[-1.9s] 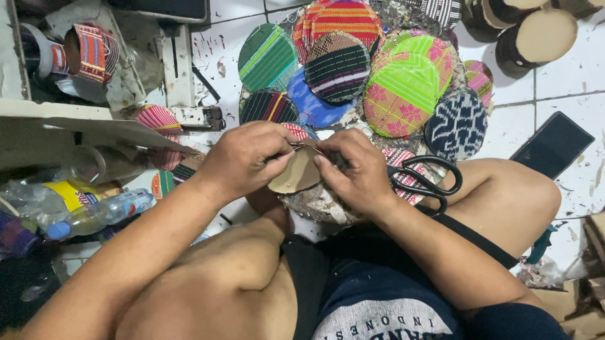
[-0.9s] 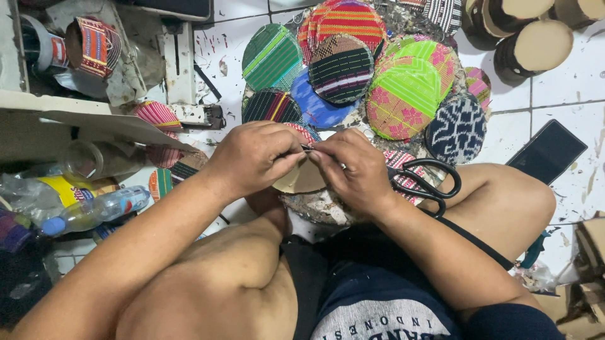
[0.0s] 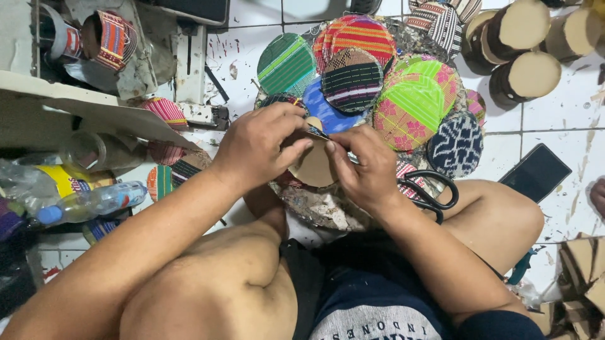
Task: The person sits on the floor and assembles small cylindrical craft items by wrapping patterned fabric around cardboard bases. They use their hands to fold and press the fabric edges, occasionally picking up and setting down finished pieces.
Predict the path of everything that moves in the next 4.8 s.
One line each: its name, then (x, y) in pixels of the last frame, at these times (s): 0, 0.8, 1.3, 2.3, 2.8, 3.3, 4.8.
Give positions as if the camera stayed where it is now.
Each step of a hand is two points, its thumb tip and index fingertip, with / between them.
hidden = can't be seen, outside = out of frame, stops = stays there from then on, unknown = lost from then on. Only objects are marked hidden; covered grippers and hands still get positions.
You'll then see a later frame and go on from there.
left hand: (307, 140)/(305, 127) (301, 142)/(301, 141) (298, 143)/(300, 134) (302, 147)/(313, 133) (312, 147)/(314, 136) stops
right hand: (329, 142)/(329, 139) (320, 146)/(318, 134) (322, 143)/(329, 135) (324, 139)/(329, 141) (321, 143)/(327, 145) (318, 146)/(325, 146) (323, 149)/(331, 153)

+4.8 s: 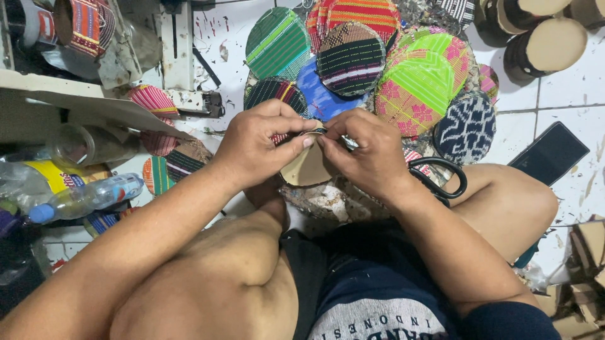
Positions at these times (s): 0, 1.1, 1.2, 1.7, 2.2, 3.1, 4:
round cardboard-backed pouch piece with dark striped fabric: (307, 159) (307, 157) (307, 157) (304, 157) (310, 159) (315, 150) (316, 147)
left hand: (309, 139)/(313, 125) (301, 136)/(303, 131) (300, 135)/(305, 131) (305, 137)/(308, 133) (310, 139)/(313, 136) (313, 140)/(319, 125) (315, 131)/(320, 129)
right hand: (320, 138)/(329, 142) (327, 138)/(326, 135) (325, 139)/(323, 137) (322, 136)/(321, 127) (322, 143)/(319, 137) (333, 137)/(329, 135) (328, 135)/(326, 121)

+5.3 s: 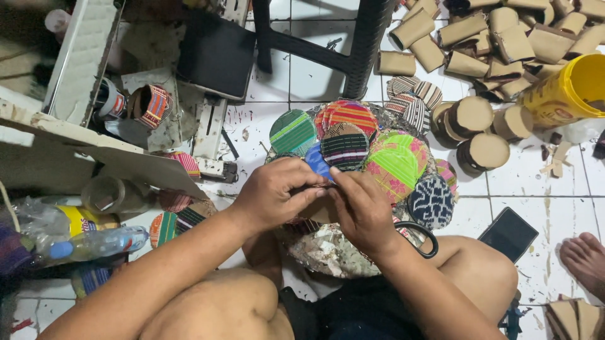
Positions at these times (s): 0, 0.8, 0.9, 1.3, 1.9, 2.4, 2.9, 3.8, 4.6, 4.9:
left hand: (322, 189)/(326, 182) (325, 186)/(326, 179) (327, 185)/(327, 179) (327, 180)/(329, 178) (326, 186)/(330, 170) (326, 187)/(332, 177) (321, 190)/(320, 168) (331, 194)/(332, 174) (327, 189)/(327, 178) (323, 188)/(322, 178)

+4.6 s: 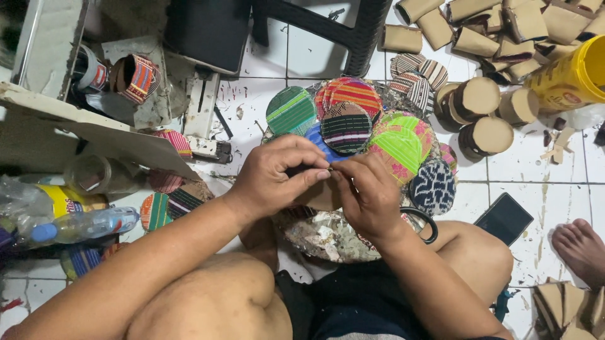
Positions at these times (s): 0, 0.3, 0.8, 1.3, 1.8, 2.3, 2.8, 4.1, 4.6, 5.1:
left hand: (327, 174)/(327, 162) (323, 172)/(321, 162) (323, 173)/(324, 167) (323, 176)/(324, 162) (318, 177)/(318, 165) (323, 178)/(322, 167) (322, 176)/(322, 163) (325, 169)/(325, 166) (325, 171)/(328, 163) (324, 182)/(313, 129)
right hand: (334, 169)/(334, 161) (338, 169)/(338, 155) (331, 171)/(334, 166) (336, 172)/(334, 168) (336, 171)/(334, 159) (332, 174)/(332, 167) (336, 172)/(336, 166) (334, 172)/(335, 162) (337, 170)/(336, 164) (347, 171)/(343, 160)

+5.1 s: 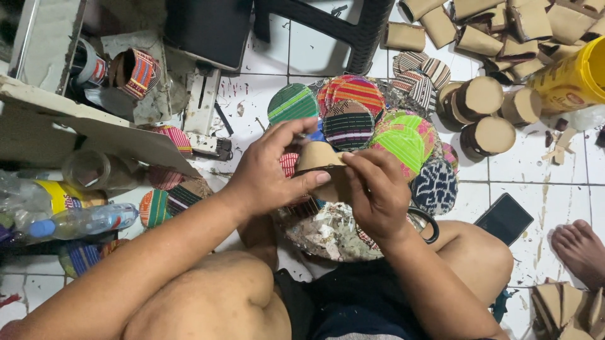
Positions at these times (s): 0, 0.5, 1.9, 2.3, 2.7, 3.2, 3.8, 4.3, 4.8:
round cardboard-backed pouch piece with dark striped fabric: (322, 172) (332, 159) stops
left hand: (326, 178)/(315, 124) (336, 195)/(336, 193) (310, 162)/(305, 110) (301, 157)/(309, 123) (297, 170)/(311, 126) (292, 173)/(311, 124) stops
right hand: (350, 167)/(345, 156) (363, 165)/(351, 148) (361, 185)/(361, 146) stops

